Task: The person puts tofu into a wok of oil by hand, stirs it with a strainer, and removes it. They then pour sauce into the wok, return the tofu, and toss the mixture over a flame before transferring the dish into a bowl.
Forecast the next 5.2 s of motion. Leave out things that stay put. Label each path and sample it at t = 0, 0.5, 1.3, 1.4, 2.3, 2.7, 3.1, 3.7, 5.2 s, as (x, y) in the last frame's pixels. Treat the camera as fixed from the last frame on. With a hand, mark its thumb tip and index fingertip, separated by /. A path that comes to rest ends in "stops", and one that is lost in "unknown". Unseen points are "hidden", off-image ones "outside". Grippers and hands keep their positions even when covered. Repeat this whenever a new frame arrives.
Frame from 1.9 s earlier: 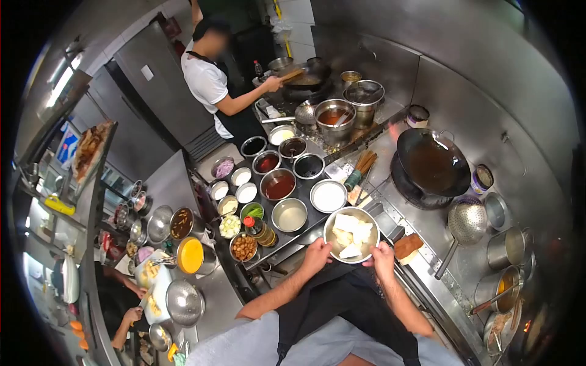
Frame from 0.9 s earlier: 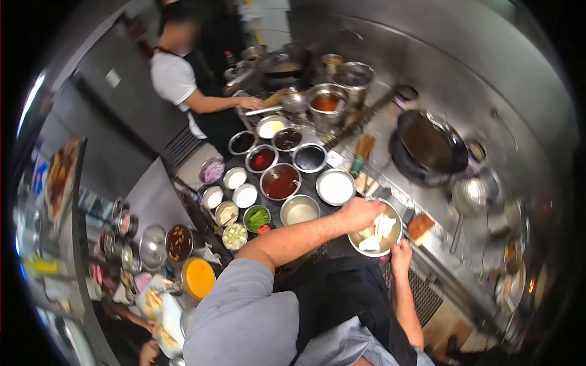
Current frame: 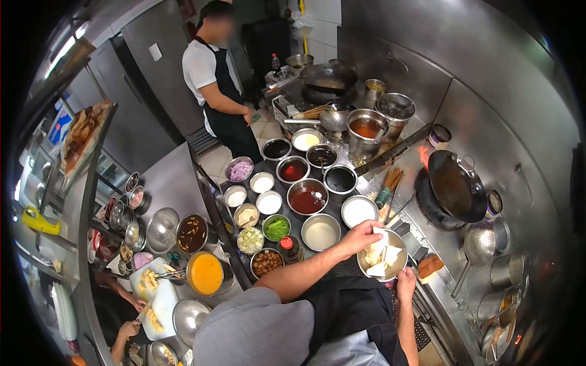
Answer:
small steel bowl: (383, 255) (388, 256) (435, 265) (444, 266) (455, 276) (453, 283) (444, 289) (443, 285) (436, 280)
white tofu triangles: (378, 240) (382, 249) (425, 243) (437, 213) (446, 180) stops
white tofu triangles: (392, 254) (395, 254) (435, 267) (445, 270) (457, 283) (453, 283) (446, 288) (440, 278) (437, 285)
single white tofu triangle: (376, 270) (381, 271) (418, 279) (425, 281) (433, 290) (434, 290) (427, 298) (426, 293) (418, 289)
handful of pale food chunks: (373, 256) (398, 258) (433, 259) (442, 260) (455, 268) (451, 280) (450, 284) (449, 289) hidden
left hand: (381, 237)/(383, 228) (388, 243)/(390, 235) (448, 245)/(449, 234) (454, 219)/(456, 210) (521, 99)/(523, 95) (468, 278)/(474, 268) (446, 297)/(453, 283) (444, 287)/(446, 280) (439, 288)/(444, 287)
right hand: (399, 271)/(396, 271) (405, 271)/(402, 270) (443, 281)/(442, 284) (450, 284)/(449, 287) (458, 296)/(456, 294) (452, 301)/(450, 305) (445, 306)/(441, 311) (445, 300)/(442, 305) (439, 296)/(438, 301)

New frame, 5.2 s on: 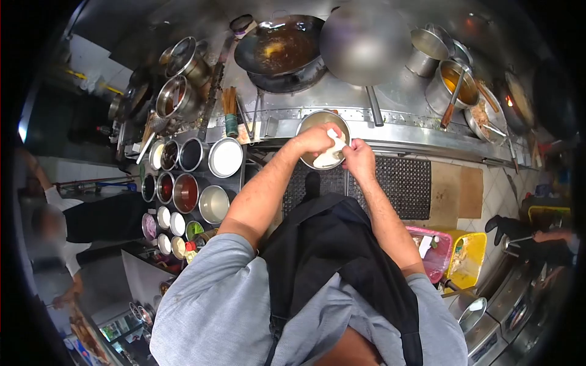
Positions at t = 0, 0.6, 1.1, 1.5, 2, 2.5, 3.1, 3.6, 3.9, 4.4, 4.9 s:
small steel bowl: (324, 140) (332, 138) (348, 121) (360, 120) (351, 136) (350, 156) (336, 126) (355, 118) (360, 126) (351, 149) (386, 175)
white tofu triangles: (336, 140) (345, 148) (309, 55) (299, 44) (299, 44) (299, 44) hidden hidden hidden hidden hidden
single white tofu triangle: (325, 160) (336, 152) (345, 146) (354, 151) (344, 157) (350, 172) (330, 131) (253, 59) (254, 19) hidden hidden
handful of pale food chunks: hidden hidden (347, 106) (358, 103) (355, 130) (356, 159) (339, 114) (348, 104) (355, 114) (355, 151) (389, 180)
left hand: (329, 146)/(339, 138) (341, 157)/(351, 145) (312, 59)/(311, 47) outside (328, 9)/outside (350, 184)/(346, 164) (329, 130)/(326, 118) (254, 58)/(250, 53) outside (351, 152)/(353, 133) (332, 203)/(335, 194)
right hand: (347, 148)/(351, 154) (354, 145)/(358, 153) (372, 133)/(374, 139) (381, 133)/(383, 138) (376, 151)/(374, 155) (373, 170)/(375, 177) (361, 138)/(361, 144) (377, 133)/(375, 136) (382, 144)/(380, 145) (375, 161)/(374, 167) (404, 196)/(400, 194)

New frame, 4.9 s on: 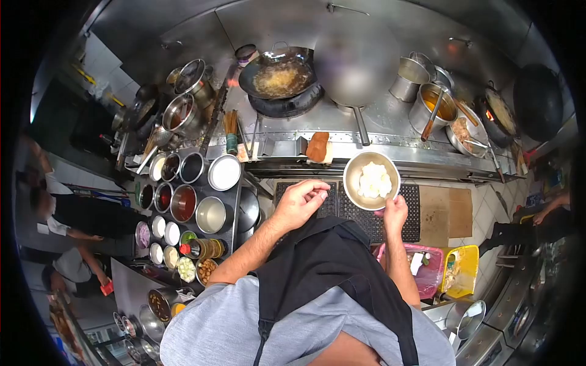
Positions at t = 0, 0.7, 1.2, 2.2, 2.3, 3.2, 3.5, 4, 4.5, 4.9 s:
small steel bowl: (372, 181) (338, 182) (331, 191) (321, 145) (327, 144) (347, 167) (341, 179) (316, 161) (320, 143) (287, 147)
handful of pale food chunks: (374, 180) (347, 190) (333, 186) (306, 118) (301, 100) (283, 77) stops
small pale food chunk: hidden hidden hidden (318, 150) (323, 150) (346, 165) (343, 181) (321, 169) (241, 57) hidden
left hand: (323, 196)/(326, 189) (358, 193)/(354, 178) (336, 179)/(348, 181) (309, 100)/(309, 94) (306, 83)/(303, 78) (291, 51)/(292, 37) (337, 184)/(345, 166) (317, 174)/(319, 158) (226, 42)/(212, 39) (205, 94)/(200, 89)
right hand: (389, 199)/(386, 198) (362, 180)/(361, 187) (351, 176)/(350, 182) (347, 146)/(345, 151) (352, 146)/(350, 151) (376, 174)/(375, 181) (366, 184)/(366, 190) (342, 162)/(343, 169) (344, 146)/(343, 152) (312, 142)/(314, 146)

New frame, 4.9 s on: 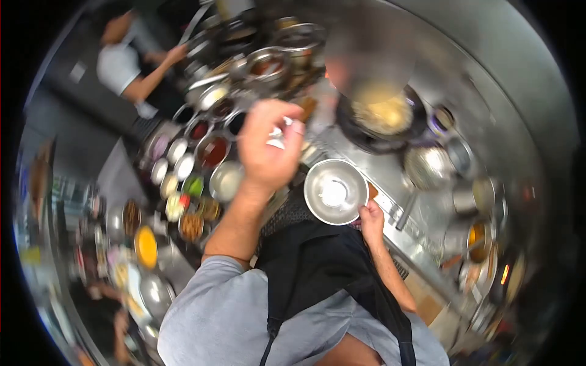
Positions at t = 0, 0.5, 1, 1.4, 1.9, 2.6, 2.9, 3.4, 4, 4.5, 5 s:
small steel bowl: (336, 191) (252, 269) outside (198, 361) hidden hidden hidden hidden hidden hidden hidden
steel ladle with wooden handle: (468, 250) (468, 250) (468, 250) (468, 250) (468, 250) (468, 250) (468, 250) (468, 250) (468, 250) (483, 228) (481, 166)
left hand: (297, 122)/(296, 113) (240, 288)/(236, 283) outside outside (265, 202)/(262, 188) (251, 231)/(248, 232) (246, 231)/(247, 232) (242, 234)/(244, 233) (249, 227)/(248, 230) (263, 231)/(263, 230) (281, 236)/(281, 233)
right hand: (360, 206)/(357, 211) (280, 259)/(282, 258) (313, 243)/(311, 241) (345, 255)/(347, 258) (350, 265)/(349, 270) (312, 288)/(310, 289) (312, 290)/(311, 289) (311, 283)/(312, 283) (414, 286)/(409, 283) (460, 232)/(458, 234) (466, 184)/(467, 180)

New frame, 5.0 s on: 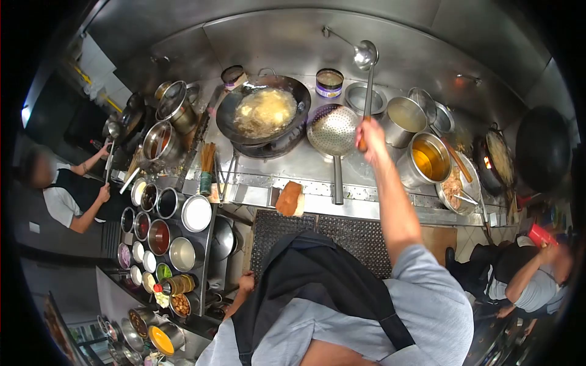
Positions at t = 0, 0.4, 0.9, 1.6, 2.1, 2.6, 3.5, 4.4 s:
steel ladle with wooden handle: (368, 96) (371, 95) (377, 91) (427, 168) (420, 172) stops
fine mesh strainer: (171, 100) (171, 100) (171, 100) (171, 100) (171, 101) (183, 88) (251, 108) (235, 102)
left hand: (251, 272)/(251, 269) (253, 266)/(254, 263) (249, 272)/(245, 267) (243, 234)/(243, 230) (158, 149)/(156, 146) (173, 139)/(174, 137) (212, 151)/(214, 147) (210, 155)/(208, 145)
right hand: (363, 124)/(362, 119) (375, 137)/(372, 131) (379, 123)/(376, 118) (409, 194)/(418, 188) (406, 192)/(410, 188) (332, 256)/(338, 249) (343, 292)/(344, 289) (357, 291)/(357, 287)

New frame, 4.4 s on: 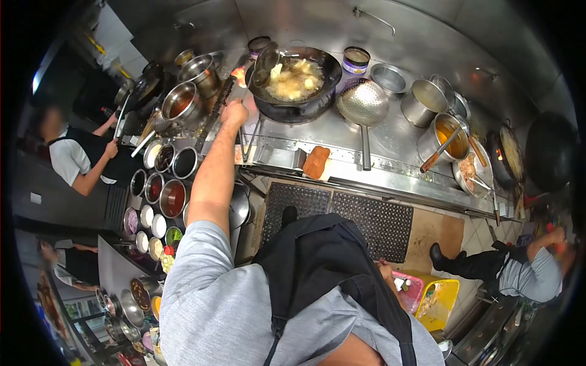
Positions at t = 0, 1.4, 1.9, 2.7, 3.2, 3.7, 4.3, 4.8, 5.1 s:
fine mesh strainer: (266, 66) (305, 84) (203, 60) (194, 66) stops
left hand: (243, 108)/(240, 99) (241, 139)/(246, 124) (187, 103)/(188, 99) (233, 211)/(236, 212) (307, 299)/(310, 301) (266, 268)/(270, 269) (250, 257)/(252, 259) (245, 247)/(248, 250) (241, 261)/(243, 265)
right hand: (376, 264)/(375, 260) (360, 250)/(360, 246) (349, 238)/(349, 237) (332, 194)/(332, 198) (327, 199)/(327, 204) (321, 197)/(322, 202) (335, 225)/(335, 229) (330, 241)/(331, 243) (324, 245)/(327, 245)

